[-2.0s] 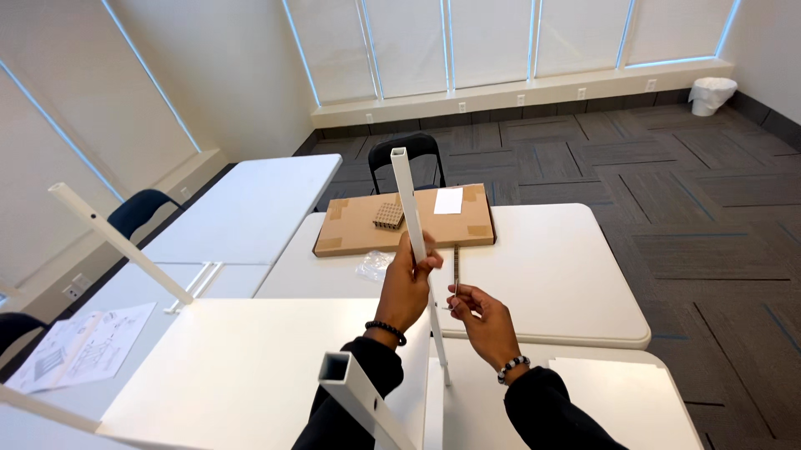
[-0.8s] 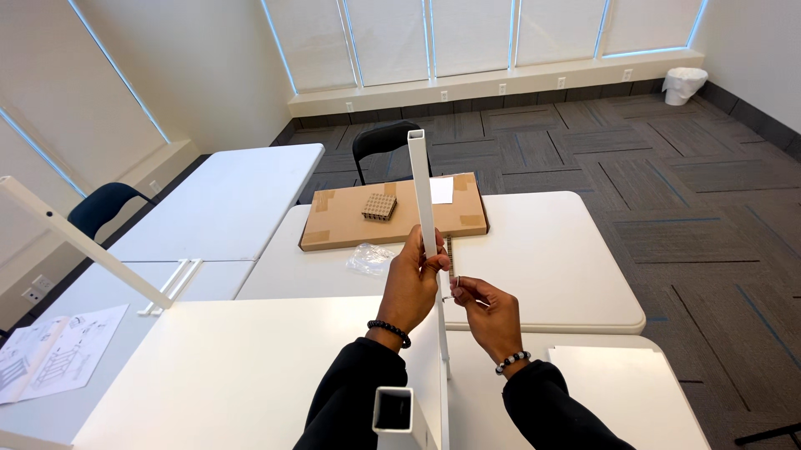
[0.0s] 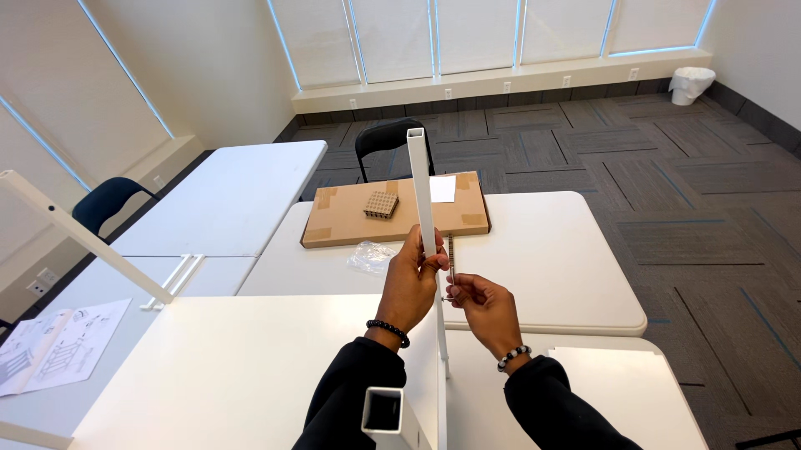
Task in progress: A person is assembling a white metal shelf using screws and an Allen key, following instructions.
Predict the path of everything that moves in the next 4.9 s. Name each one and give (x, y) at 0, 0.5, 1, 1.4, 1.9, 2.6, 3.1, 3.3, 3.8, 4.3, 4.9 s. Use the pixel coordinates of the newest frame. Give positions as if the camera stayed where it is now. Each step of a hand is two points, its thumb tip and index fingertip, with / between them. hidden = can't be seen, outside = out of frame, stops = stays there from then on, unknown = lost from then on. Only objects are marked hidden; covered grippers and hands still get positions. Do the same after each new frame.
Allen key: (452, 296) (455, 313) (454, 309) (451, 288) (451, 287) (449, 301) (449, 300) (449, 299) (448, 301) (478, 313) (398, 379)
left hand: (444, 253)/(440, 248) (436, 255)/(441, 248) (433, 255)/(440, 249) (434, 255)/(440, 249) (438, 253)/(441, 248) (435, 256)/(442, 250) (436, 255)/(443, 252) (438, 256)/(445, 252) (437, 256)/(445, 252) (440, 266)/(437, 252) (399, 384)/(402, 358)
right hand: (452, 288)/(448, 279) (467, 303)/(447, 334) (478, 291)/(447, 320) (476, 271)/(444, 280) (455, 305)/(445, 276) (461, 304)/(449, 306) (455, 297)/(447, 303) (459, 303)/(449, 308) (465, 302)/(450, 301) (484, 299)/(469, 294) (470, 368)/(455, 353)

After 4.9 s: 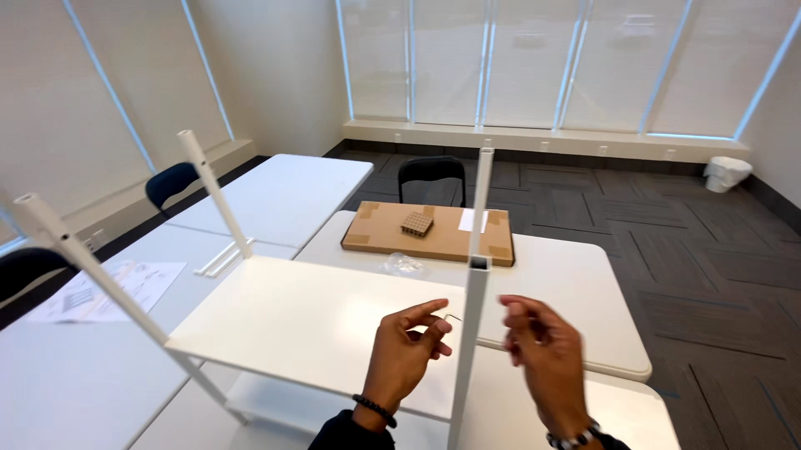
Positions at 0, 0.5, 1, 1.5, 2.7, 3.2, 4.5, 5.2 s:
Allen key: (447, 320) (234, 388) (17, 438) (108, 370) (140, 344) (147, 336) (174, 344) (156, 324)
left hand: (448, 321)/(451, 307) (232, 375)/(244, 360) (11, 429)/(32, 429) (112, 361)/(117, 366) (136, 343)/(146, 344) (146, 333)/(155, 332) (163, 349)/(181, 340) (150, 323)/(172, 325)
right hand: (506, 312)/(494, 305) (277, 369)/(270, 375) (99, 330)/(121, 312) (141, 338)/(141, 336) (145, 333)/(151, 329) (146, 318)/(157, 314) (156, 320)/(167, 319) (156, 322)/(167, 322)

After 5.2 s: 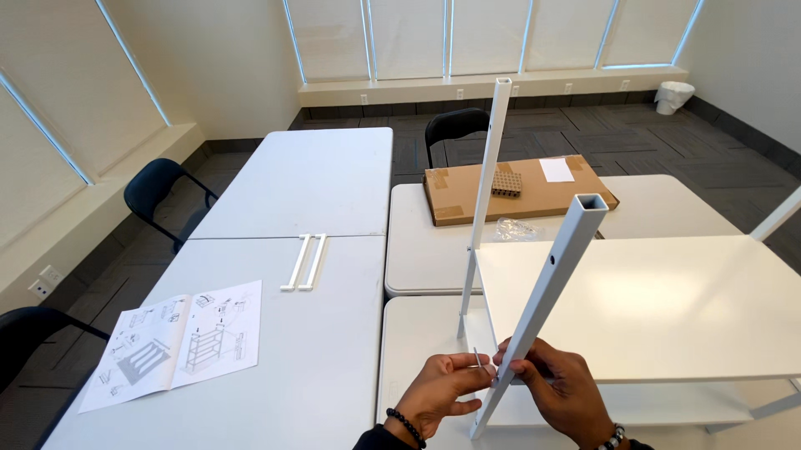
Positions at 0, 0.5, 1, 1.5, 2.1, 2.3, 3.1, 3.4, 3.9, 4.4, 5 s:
Allen key: (479, 363) (489, 356) (492, 368) (490, 368) (487, 368) (471, 343) (454, 241) (463, 235) (462, 236) (462, 236) (462, 256)
left hand: (494, 365)/(488, 359) (490, 375)/(491, 355) (478, 378)/(489, 377) (473, 382)/(490, 383) (483, 363)/(492, 353) (475, 340)/(483, 329) (460, 241)/(457, 237) (465, 234)/(464, 229) (462, 237)/(465, 231) (466, 236)/(464, 231) (465, 258)/(464, 258)
right hand: (514, 360)/(501, 356) (512, 358)/(497, 350) (510, 356)/(495, 350) (510, 369)/(496, 348) (517, 359)/(499, 347) (528, 341)/(498, 347) (481, 223)/(474, 215) stops

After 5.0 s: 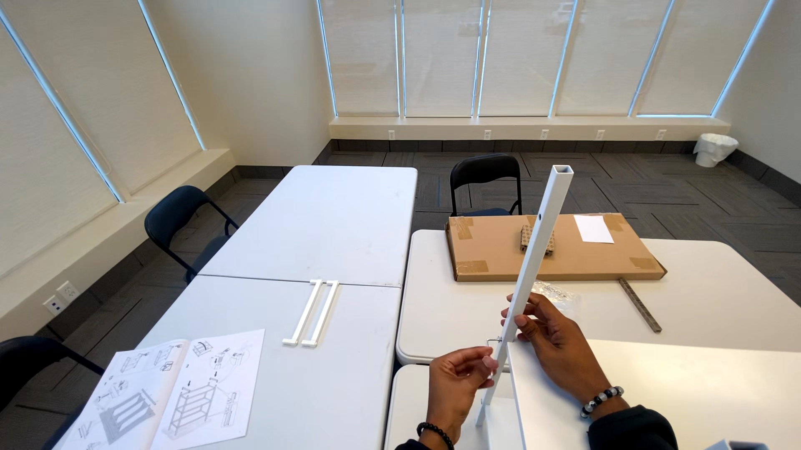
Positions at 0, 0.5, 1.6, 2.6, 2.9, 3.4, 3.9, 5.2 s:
Allen key: (489, 349) (487, 323) (486, 349) (485, 335) (490, 326) (486, 340) (489, 329) (496, 334)
left hand: (493, 354)/(491, 351) (489, 329)/(489, 320) (472, 342)/(488, 352) (468, 318)/(473, 326) (482, 295)/(483, 303) (467, 327)/(472, 334) (497, 322)/(490, 308) (499, 337)/(507, 340)

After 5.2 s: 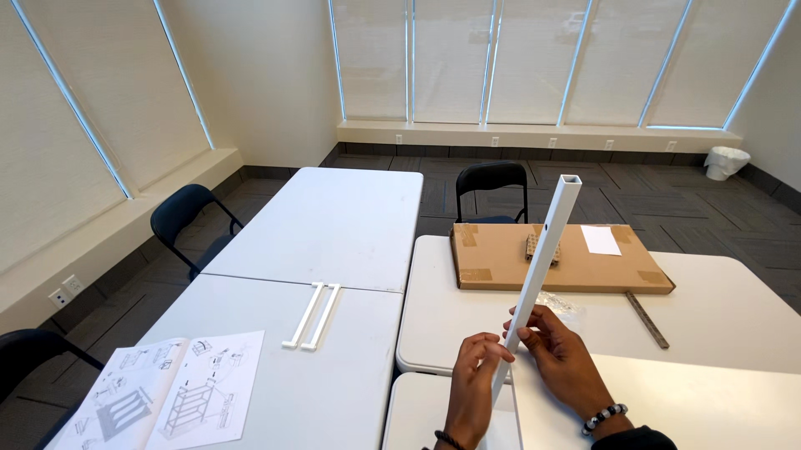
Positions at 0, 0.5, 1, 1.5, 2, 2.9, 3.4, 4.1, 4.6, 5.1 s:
Allen key: (498, 347) (499, 349) (501, 352) (493, 354) (503, 340) (496, 349) (479, 338) (483, 350) (564, 398) outside
left hand: (501, 351)/(509, 354) (497, 353)/(498, 351) (498, 361)/(502, 352) (486, 342)/(499, 353) (483, 340)/(504, 362) (499, 347)/(503, 347) (479, 336)/(485, 336) (489, 350)/(487, 354) (538, 449)/(553, 427) outside
right hand: (521, 328)/(512, 313) (521, 328)/(510, 316) (523, 332)/(511, 322) (522, 328)/(513, 319) (524, 330)/(513, 321) (524, 330)/(515, 324) (523, 330)/(516, 321) (496, 378)/(491, 368) (580, 449)/(568, 440) outside

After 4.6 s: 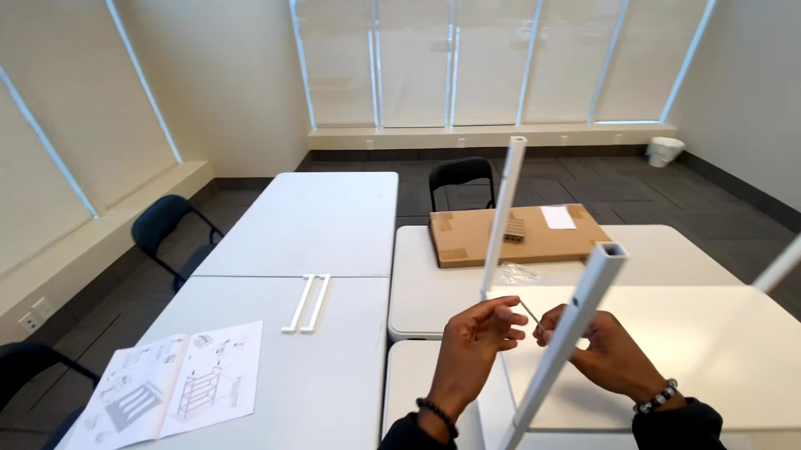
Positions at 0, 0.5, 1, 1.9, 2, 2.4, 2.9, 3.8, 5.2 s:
Allen key: (531, 314) (574, 370) (616, 407) outside outside outside outside stops
left hand: (511, 322)/(521, 313) (556, 377)/(585, 391) (579, 429)/(565, 408) outside outside outside outside/(795, 449) outside outside
right hand: (543, 338)/(535, 336) (591, 381)/(579, 383) (663, 437)/(645, 412) outside outside outside outside (800, 396)/(798, 398) outside

